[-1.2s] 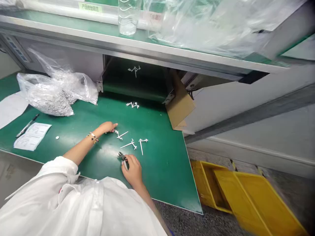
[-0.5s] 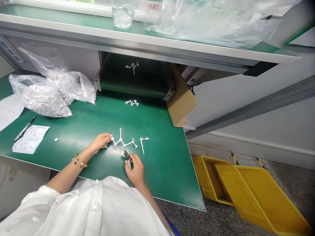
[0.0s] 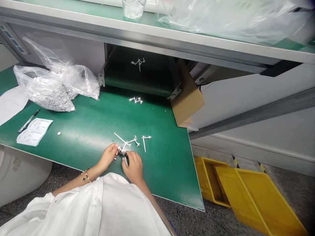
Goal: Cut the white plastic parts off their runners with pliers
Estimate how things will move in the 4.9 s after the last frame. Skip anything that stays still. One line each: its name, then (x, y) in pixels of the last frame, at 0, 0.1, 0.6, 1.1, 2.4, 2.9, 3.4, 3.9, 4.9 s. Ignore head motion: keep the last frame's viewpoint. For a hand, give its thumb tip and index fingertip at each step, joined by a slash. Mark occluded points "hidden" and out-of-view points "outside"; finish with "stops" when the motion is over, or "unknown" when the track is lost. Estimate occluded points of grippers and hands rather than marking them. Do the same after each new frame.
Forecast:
black-handled cutting pliers: (125, 156) (125, 156) (125, 156) (124, 155) (140, 157) (142, 156) (143, 157) (140, 153) (130, 160)
white plastic runner: (124, 142) (124, 143) (124, 142) (123, 143) (133, 142) (132, 139) (134, 150) (134, 150) hidden
left hand: (118, 144)/(117, 152) (118, 144)/(117, 152) (119, 145)/(118, 152) (118, 145)/(117, 152) (128, 139)/(129, 136) (127, 142)/(126, 141) (130, 117)/(130, 123) (134, 100)/(132, 100) unknown
right hand: (125, 159)/(125, 153) (125, 158)/(125, 153) (125, 158)/(124, 152) (126, 158)/(124, 153) (137, 156)/(137, 153) (139, 155)/(139, 152) (140, 156)/(140, 152) (138, 156)/(138, 149) (125, 166)/(127, 157)

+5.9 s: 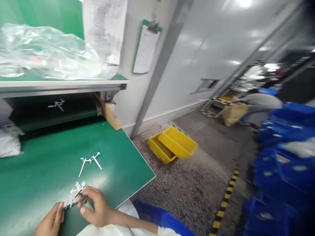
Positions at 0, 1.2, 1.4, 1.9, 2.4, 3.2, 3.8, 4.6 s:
black-handled cutting pliers: (81, 199) (76, 205) (77, 204) (78, 202) (77, 201) (78, 202) (73, 203) (83, 192)
white plastic runner: hidden (64, 186) (65, 185) (68, 185) (68, 185) (71, 188) (63, 188) (62, 182)
right hand: (81, 212)/(76, 205) (77, 207)/(73, 204) (78, 207)/(74, 203) (79, 204)/(75, 197) (79, 204)/(75, 198) (81, 203)/(75, 197) (78, 202)/(73, 200) (81, 195)/(78, 193)

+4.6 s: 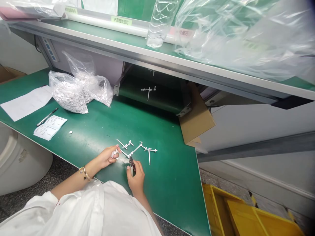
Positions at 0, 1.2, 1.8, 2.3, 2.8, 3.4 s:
black-handled cutting pliers: (132, 165) (132, 161) (130, 163) (127, 162) (125, 166) (125, 166)
white plastic runner: (125, 145) (125, 134) (125, 145) (120, 148) (115, 135) (116, 133)
left hand: (119, 145)/(119, 149) (123, 138)/(121, 146) (126, 150)/(123, 158) (123, 152)/(120, 159) (114, 147)/(110, 154) (125, 139)/(120, 144)

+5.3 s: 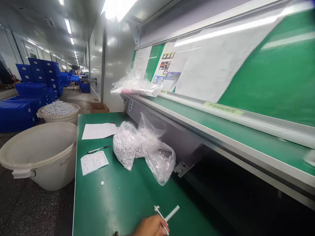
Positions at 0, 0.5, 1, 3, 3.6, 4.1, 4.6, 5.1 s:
white plastic runner: (165, 216) (169, 234) outside hidden outside outside outside outside

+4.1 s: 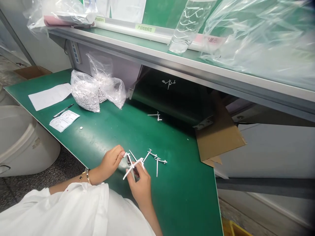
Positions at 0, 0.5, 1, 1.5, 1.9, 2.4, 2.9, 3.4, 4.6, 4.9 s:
black-handled cutting pliers: (132, 170) (131, 166) (135, 164) (174, 167) (161, 121) (152, 126) (135, 153) (124, 160) (133, 152) (132, 133)
white plastic runner: (132, 166) (130, 166) (125, 176) stops
white plastic runner: (156, 115) (156, 115) (156, 115) (156, 115) (156, 115) (142, 125) (123, 145) (118, 144) (133, 135) (131, 132)
left hand: (123, 152)/(123, 158) (123, 153)/(123, 158) (120, 148)/(119, 152) (120, 147)/(119, 152) (120, 149)/(118, 158) (119, 145)/(121, 145) (122, 147)/(121, 156) (118, 145)/(117, 154) (108, 145)/(103, 150) (108, 145)/(107, 147)
right hand: (129, 170)/(127, 166) (129, 169)/(127, 169) (136, 169)/(137, 168) (169, 165)/(166, 162) (161, 124)/(160, 120) (145, 127)/(143, 128) (129, 152)/(128, 150) (124, 162)/(121, 157) (133, 155)/(133, 153) (136, 139)/(133, 135)

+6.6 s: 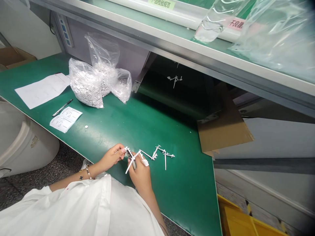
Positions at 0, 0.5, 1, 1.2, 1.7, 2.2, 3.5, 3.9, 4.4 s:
black-handled cutting pliers: (131, 159) (131, 159) (130, 154) (133, 153) (132, 152) (147, 150) (132, 156) stops
white plastic runner: (134, 158) (132, 159) (131, 154) (129, 154) (127, 157) (135, 146) (132, 142) stops
left hand: (125, 148)/(123, 153) (124, 149)/(122, 154) (123, 148)/(122, 153) (121, 148)/(121, 150) (119, 144)/(120, 147) (127, 150)/(127, 155) (127, 145)/(124, 151) stops
right hand: (131, 159)/(129, 153) (133, 159)/(130, 155) (133, 157)/(131, 155) (136, 155)/(137, 154) (132, 154)/(133, 152) (143, 147)/(141, 148) (134, 158)/(130, 152) (135, 158)/(131, 153) (136, 158)/(132, 152)

